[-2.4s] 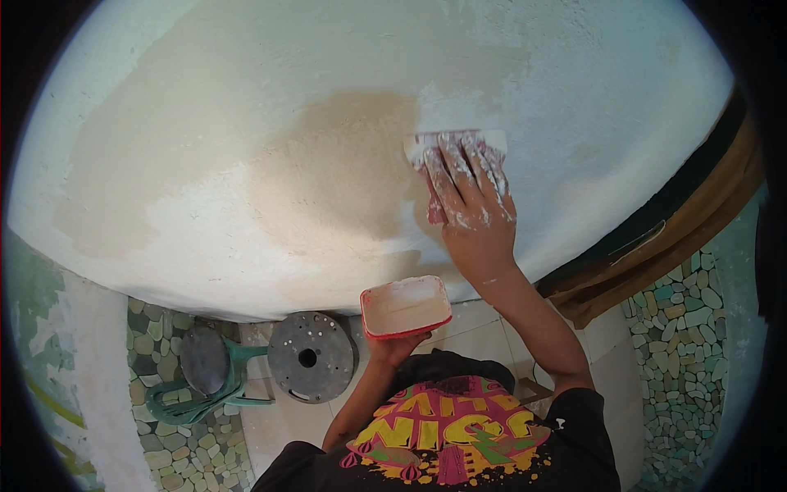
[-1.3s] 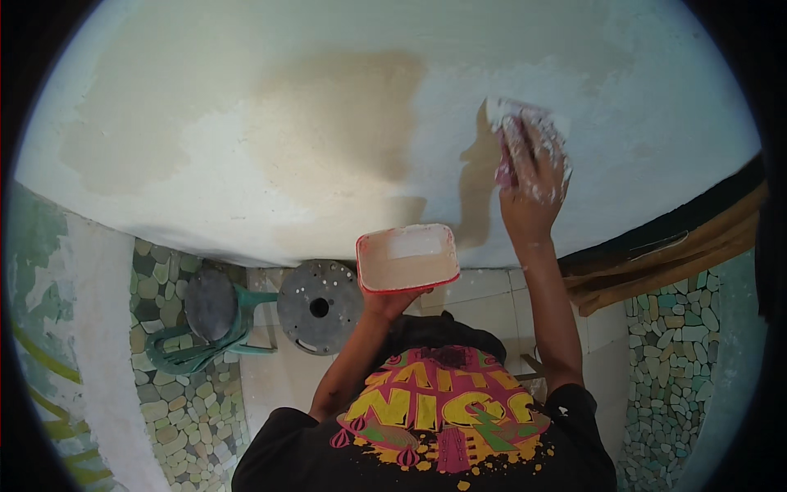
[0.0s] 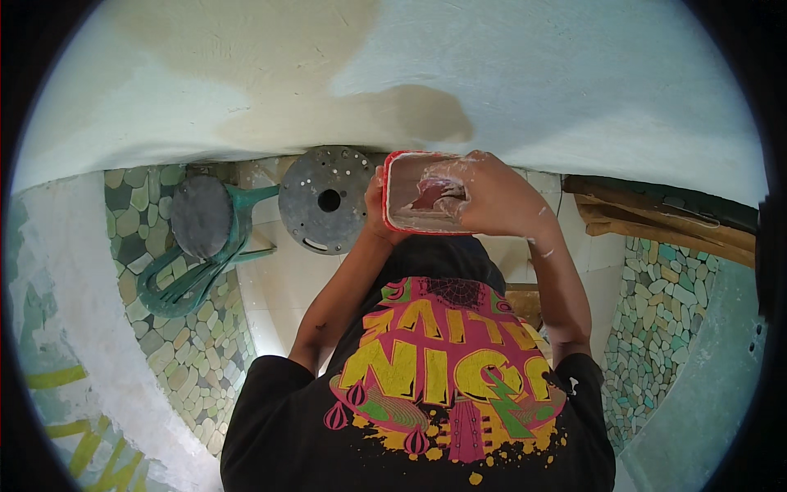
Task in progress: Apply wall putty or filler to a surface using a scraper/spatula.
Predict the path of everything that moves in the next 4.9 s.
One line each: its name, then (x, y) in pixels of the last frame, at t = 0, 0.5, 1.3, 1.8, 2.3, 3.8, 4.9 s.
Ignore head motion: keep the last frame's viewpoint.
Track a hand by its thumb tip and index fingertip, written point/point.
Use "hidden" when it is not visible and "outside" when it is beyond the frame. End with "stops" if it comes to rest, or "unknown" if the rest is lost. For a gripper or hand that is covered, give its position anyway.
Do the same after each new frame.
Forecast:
red putty scraper: (433, 197) (444, 190) (554, 170) (720, 163) hidden hidden hidden
red rectangular putty tub: (424, 193) (439, 192) (450, 138) (505, 145) (523, 159) (536, 159) (539, 165)
left hand: (374, 164)/(420, 154) (379, 165)/(422, 157) (409, 118)/(464, 114) (453, 118)/(504, 112) (477, 144)/(524, 133) (492, 146)/(535, 134) (497, 154)/(538, 141)
right hand: (446, 202)/(428, 183) (457, 189)/(437, 160) (573, 191)/(567, 156) (731, 202)/(726, 163) unknown

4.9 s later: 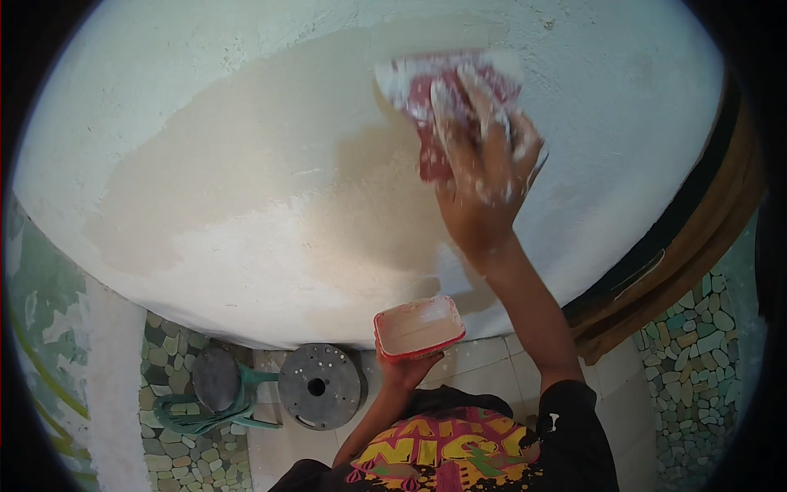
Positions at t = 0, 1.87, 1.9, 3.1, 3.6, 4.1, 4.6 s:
red putty scraper: (443, 101) (386, 159) (389, 164) (466, 118) (459, 160) (437, 185) (450, 144)
left hand: (378, 328)/(414, 309) (385, 326)/(419, 306) (385, 326)/(419, 306) (366, 313)/(400, 299) (367, 311)/(404, 297) (379, 309)/(414, 296) (392, 312)/(426, 296)
right hand: (459, 163)/(431, 107) (396, 193)/(377, 159) (400, 196)/(378, 162) (470, 167)/(456, 111) (450, 198)/(451, 156) (444, 231)/(423, 182) (453, 182)/(437, 143)

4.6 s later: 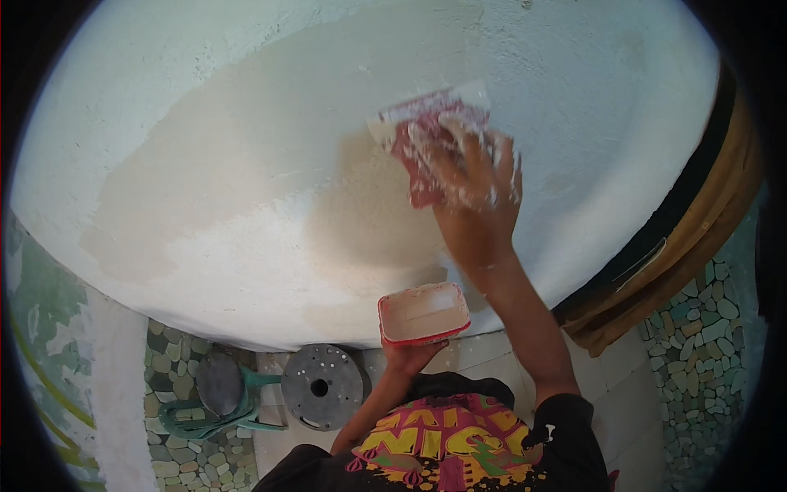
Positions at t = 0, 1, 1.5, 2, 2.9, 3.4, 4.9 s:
red putty scraper: (430, 135) (474, 117) (514, 191) (462, 120) (451, 172) (469, 144) (433, 134)
red rectangular putty tub: (423, 314) (425, 325) (429, 334) (414, 331) (395, 335) (394, 332) (392, 326)
left hand: (386, 310)/(420, 293) (390, 322)/(428, 306) (390, 332)/(426, 315) (376, 327)/(413, 313) (355, 327)/(397, 315) (356, 324)/(396, 312) (353, 321)/(387, 307)
right hand: (436, 175)/(417, 135) (462, 119)/(463, 120) (506, 201)/(503, 192) (453, 152)/(460, 112) (454, 205)/(438, 165) (483, 178)/(460, 134) (450, 162)/(423, 116)

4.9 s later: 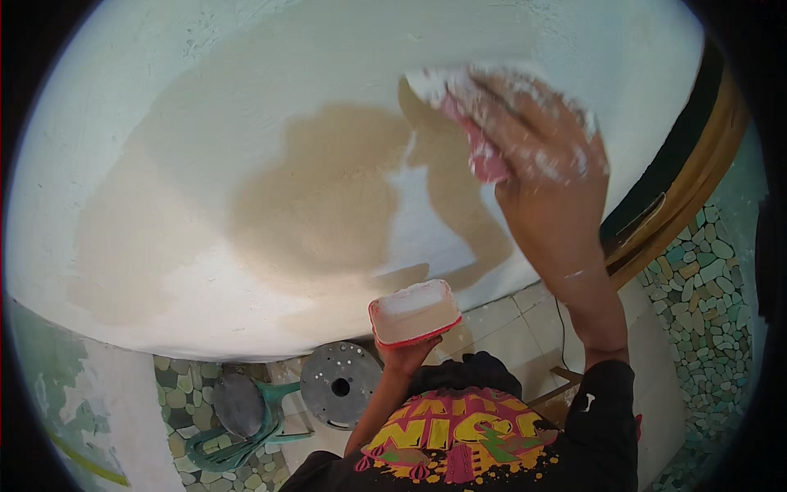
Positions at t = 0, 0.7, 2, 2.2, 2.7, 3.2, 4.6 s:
red putty scraper: (473, 113) (466, 126) (447, 209) (450, 108) (442, 164) (422, 224) (354, 238)
red rectangular putty tub: (414, 314) (419, 317) (419, 321) (423, 322) (418, 321) (415, 323) (408, 360)
left hand: (374, 316)/(406, 296) (376, 318)/(415, 298) (379, 321)/(412, 302) (381, 321)/(412, 302) (378, 320)/(410, 300) (375, 324)/(409, 303) (368, 366)/(398, 338)
right hand: (490, 141)/(464, 95) (461, 173)/(451, 125) (453, 242)/(439, 206) (455, 156)/(439, 111) (452, 205)/(433, 158) (448, 249)/(418, 213) (375, 246)/(350, 226)

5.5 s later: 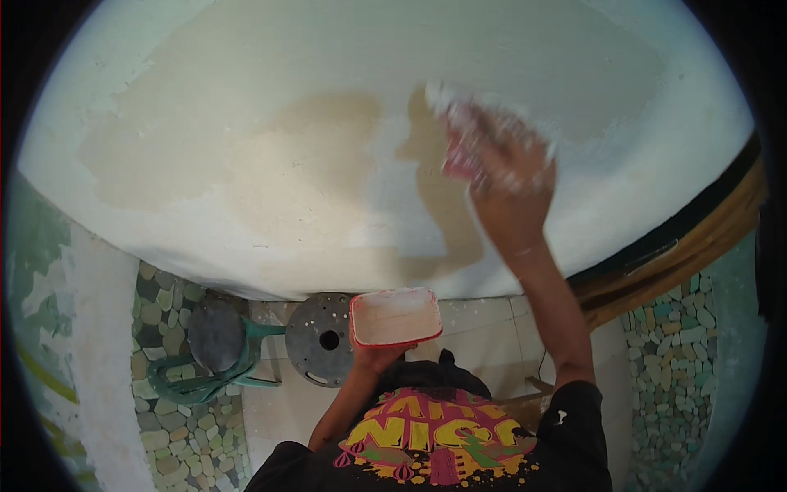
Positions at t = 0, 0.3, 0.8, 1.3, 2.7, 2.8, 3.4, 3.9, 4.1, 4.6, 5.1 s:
red putty scraper: (465, 128) (464, 148) (482, 180) (463, 211) (529, 158) (523, 159) (549, 235) (502, 154) (496, 164) (487, 236) (549, 179)
red rectangular putty tub: (395, 319) (378, 309) (371, 305) (379, 303) (406, 309) (407, 310) (407, 309) (421, 311) (425, 311) stops
left hand: (355, 308)/(391, 292) (338, 299)/(377, 285) (337, 290)/(374, 282) (344, 289)/(385, 281) (373, 296)/(411, 287) (375, 296)/(412, 288) (375, 295)/(411, 285) (392, 301)/(423, 290) (395, 298)/(426, 288) (395, 302)/(429, 289) (400, 300)/(432, 284)
right hand: (478, 162)/(460, 123) (465, 167)/(453, 142) (474, 197)/(471, 175) (469, 225)/(460, 206) (528, 164)/(516, 165) (524, 163)/(509, 167) (534, 236)/(533, 225) (502, 173)/(492, 147) (487, 190)/(487, 161) (485, 257)/(481, 235) (546, 205)/(546, 172)

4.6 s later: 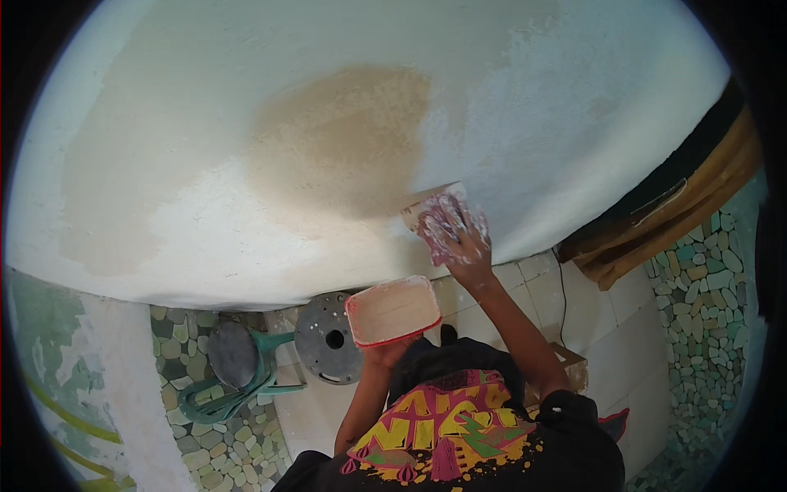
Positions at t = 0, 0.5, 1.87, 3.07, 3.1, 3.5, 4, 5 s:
red putty scraper: (438, 219) (482, 140) (467, 191) (445, 323) (445, 323) (450, 310) (465, 256) (391, 122)
red rectangular putty tub: (392, 311) (393, 309) (408, 294) (449, 310) (449, 309) (451, 310) (421, 300) (365, 295)
left hand: (358, 306)/(391, 286) (360, 303)/(391, 281) (369, 292)/(403, 269) (402, 297)/(438, 280) (402, 296)/(437, 280) (399, 296)/(434, 281) (375, 295)/(411, 274) (327, 279)/(358, 267)
right hand: (442, 242)/(428, 221) (489, 171)/(474, 133) (486, 214)/(474, 183) (459, 323)/(446, 310) (460, 323)/(447, 310) (460, 315)/(455, 294) (473, 266)/(468, 242) (373, 155)/(375, 129)

